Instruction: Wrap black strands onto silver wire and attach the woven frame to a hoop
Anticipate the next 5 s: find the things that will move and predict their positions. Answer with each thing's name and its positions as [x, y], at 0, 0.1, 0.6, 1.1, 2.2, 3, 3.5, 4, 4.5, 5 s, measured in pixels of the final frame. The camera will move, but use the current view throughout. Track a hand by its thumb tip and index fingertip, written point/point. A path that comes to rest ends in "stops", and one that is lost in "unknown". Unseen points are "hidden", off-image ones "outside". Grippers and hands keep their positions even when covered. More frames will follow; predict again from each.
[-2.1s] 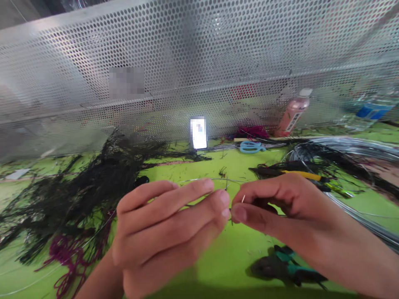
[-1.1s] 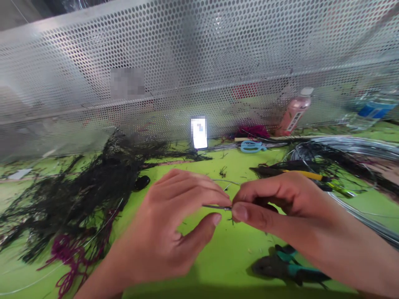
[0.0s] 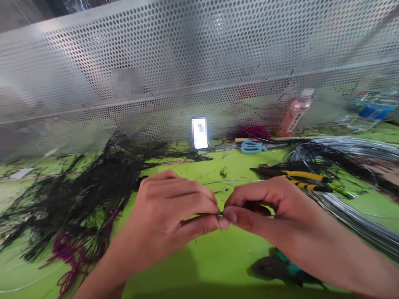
bundle of curved silver wires: [221, 214] [220, 213] [228, 210] [235, 210] [223, 206] [224, 205] [216, 214] [234, 206] [227, 204] [233, 208]
right hand: [213, 215]/[235, 238] [212, 216]/[234, 238] [226, 215]/[243, 232] [226, 219]/[242, 235] [222, 212]/[234, 228] [222, 213]/[236, 226] [207, 220]/[225, 237] [227, 215]/[242, 231] [226, 213]/[246, 225] [225, 215]/[238, 230]

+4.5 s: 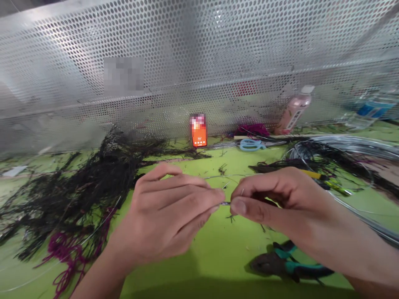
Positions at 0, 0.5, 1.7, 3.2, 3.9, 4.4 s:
left hand: [214, 202]/[225, 203] [212, 208]/[235, 201] [225, 209]/[218, 210] [207, 206]/[225, 210] [220, 209]/[224, 217] [214, 200]/[218, 204]
right hand: [226, 212]/[245, 225] [224, 214]/[237, 230] [223, 216]/[239, 229] [230, 218]/[247, 233] [221, 216]/[235, 231] [224, 217]/[243, 232]

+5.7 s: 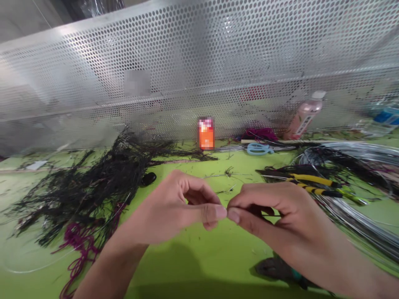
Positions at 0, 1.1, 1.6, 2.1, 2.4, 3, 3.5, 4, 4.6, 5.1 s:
bundle of curved silver wires: [226, 211] [223, 203] [232, 195] [233, 199] [236, 213] [239, 216] [236, 206] [233, 203] [239, 211] [243, 216]
left hand: [232, 218]/[223, 224] [224, 204]/[222, 222] [228, 196]/[227, 207] [229, 198]/[219, 220] [228, 211]/[227, 216] [232, 219]/[222, 237] [227, 207]/[229, 212] [226, 205]/[205, 228] [223, 209]/[224, 217] [223, 215]/[228, 222]
right hand: [227, 207]/[232, 230] [235, 199]/[231, 216] [240, 196]/[238, 208] [251, 203]/[236, 209] [246, 203]/[248, 229] [242, 223]/[250, 229] [242, 208]/[244, 215] unknown

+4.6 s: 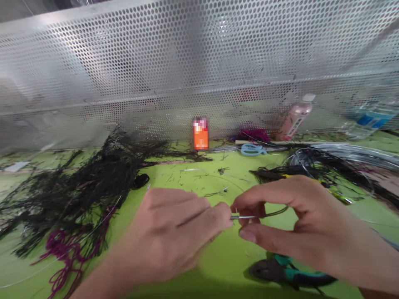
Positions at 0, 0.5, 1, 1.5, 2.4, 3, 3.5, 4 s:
bundle of curved silver wires: [234, 218] [237, 223] [233, 222] [240, 231] [236, 238] [233, 227] [224, 228] [245, 259]
green and black pliers: [287, 272] [287, 272] [287, 272] [287, 272] [287, 272] [287, 272] [287, 272] [319, 298]
left hand: [217, 216]/[218, 225] [217, 222]/[222, 230] [223, 224]/[224, 235] [215, 221]/[219, 239] [209, 232]/[212, 254] [224, 228]/[217, 245] [222, 236]/[217, 270] [251, 273]/[250, 293]
right hand: [235, 217]/[233, 220] [239, 224]/[239, 224] [240, 240]/[232, 240] [244, 232]/[240, 231] [241, 235]/[247, 252] [248, 276]/[245, 270] [308, 273]/[289, 253] [302, 270]/[288, 252]

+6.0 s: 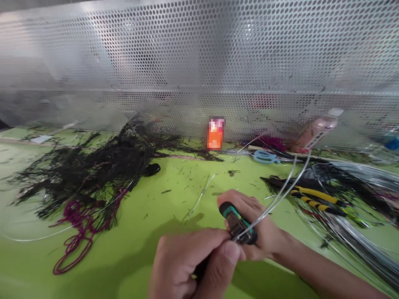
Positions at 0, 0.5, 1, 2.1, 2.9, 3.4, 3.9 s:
bundle of curved silver wires: hidden [246, 217] [249, 219] [272, 234] [265, 217] [260, 212] [252, 205]
green and black pliers: [237, 223] [244, 212] [251, 213] [246, 210] [257, 202] [254, 199] [249, 199]
right hand: [232, 233]/[221, 215] [231, 217]/[217, 197] [238, 217]/[222, 199] [219, 206]/[212, 195] [233, 203]/[222, 187] [232, 205]/[223, 189] [232, 205]/[220, 190]

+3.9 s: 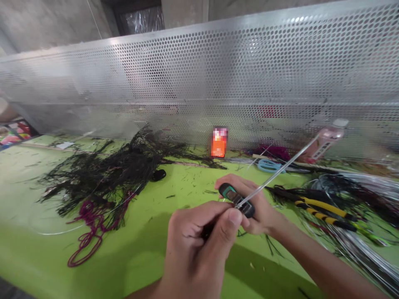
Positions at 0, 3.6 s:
green and black pliers: [236, 199] [266, 229]
right hand: [230, 209]/[218, 194] [257, 230]/[245, 212]

